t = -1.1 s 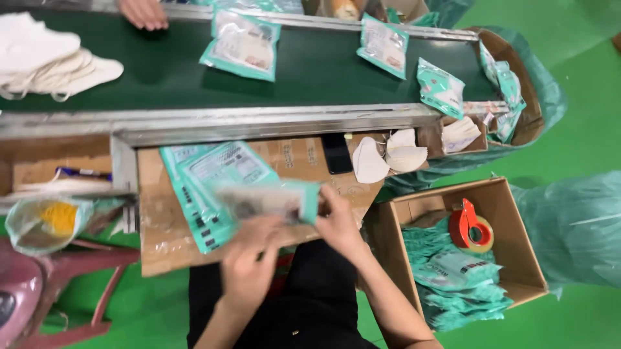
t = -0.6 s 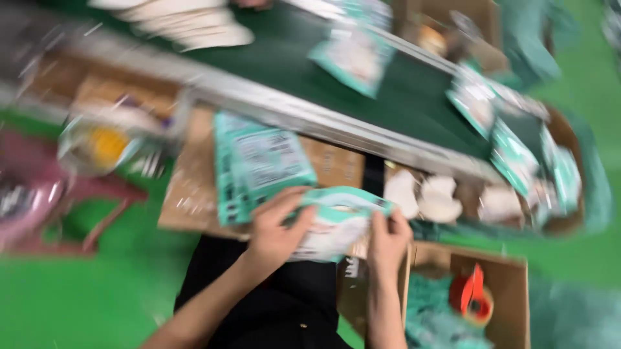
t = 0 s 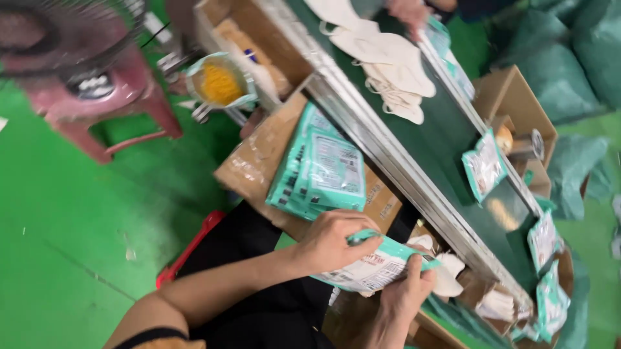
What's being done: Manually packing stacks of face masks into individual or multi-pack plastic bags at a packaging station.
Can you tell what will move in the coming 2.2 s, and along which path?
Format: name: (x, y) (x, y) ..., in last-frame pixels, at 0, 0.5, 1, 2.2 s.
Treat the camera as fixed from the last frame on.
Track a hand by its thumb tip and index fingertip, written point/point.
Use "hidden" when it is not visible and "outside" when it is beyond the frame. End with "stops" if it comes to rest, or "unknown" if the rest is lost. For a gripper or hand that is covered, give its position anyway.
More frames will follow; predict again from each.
teal plastic bag filled with masks: (374, 264) (454, 217) (504, 187) (504, 187)
stack of empty teal plastic bags: (320, 167) (320, 167) (330, 148) (292, 154)
left hand: (378, 241)/(376, 234) (341, 183)/(345, 151) (314, 143)/(309, 119) (266, 130)/(263, 114)
right hand: (413, 257)/(412, 251) (479, 230)/(482, 233) (354, 177)/(366, 163) (338, 165)/(339, 154)

